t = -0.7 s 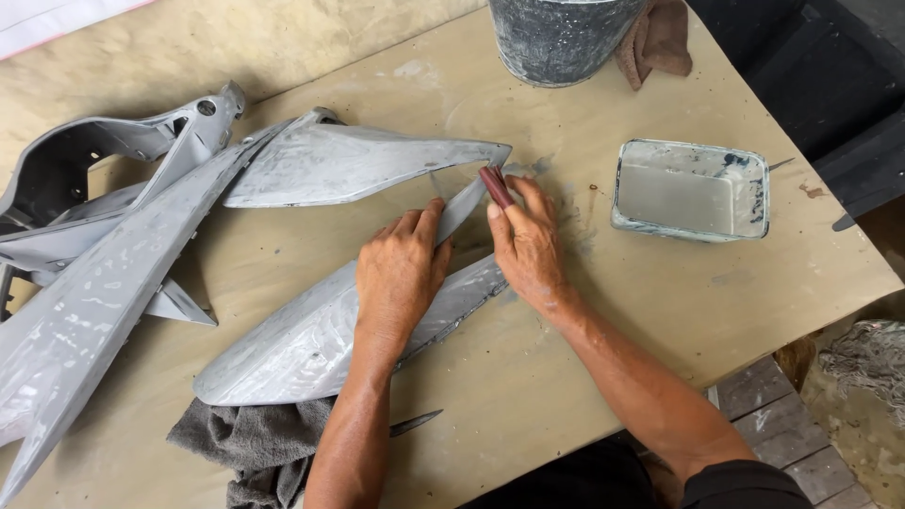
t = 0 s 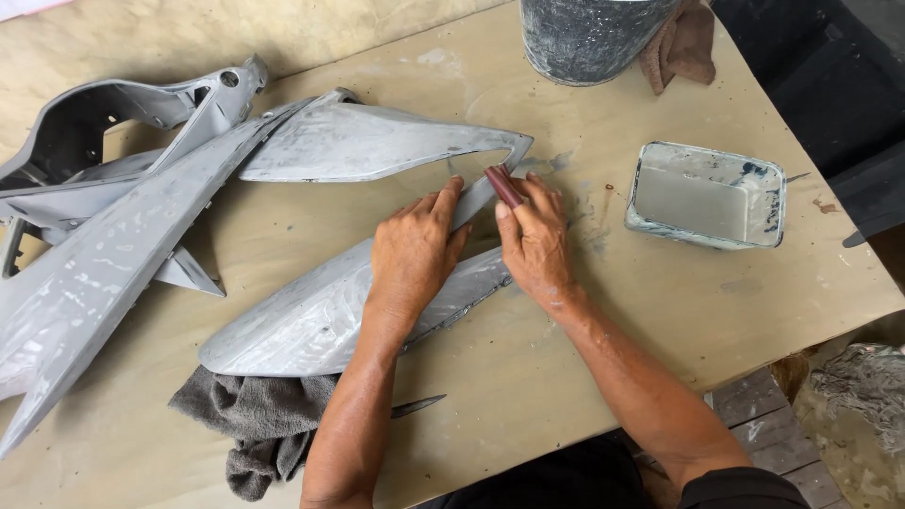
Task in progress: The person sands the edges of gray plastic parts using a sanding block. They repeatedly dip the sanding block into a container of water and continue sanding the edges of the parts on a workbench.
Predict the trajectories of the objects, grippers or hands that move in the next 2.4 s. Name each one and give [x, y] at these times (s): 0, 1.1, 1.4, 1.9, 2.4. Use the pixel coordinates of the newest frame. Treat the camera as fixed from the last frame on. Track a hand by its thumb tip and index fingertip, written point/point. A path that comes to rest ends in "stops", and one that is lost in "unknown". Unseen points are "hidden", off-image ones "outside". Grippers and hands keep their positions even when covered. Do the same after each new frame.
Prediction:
dark red sanding block: [503, 187] [501, 180] [495, 190] [479, 209] [470, 216]
left hand: [465, 230]/[456, 180] [437, 253]/[412, 208] [436, 252]/[411, 208] [438, 249]/[412, 208] [444, 245]/[422, 198]
right hand: [498, 207]/[495, 190] [496, 203]/[491, 186] [494, 209]/[489, 189] [476, 228]/[469, 202] [473, 235]/[469, 217]

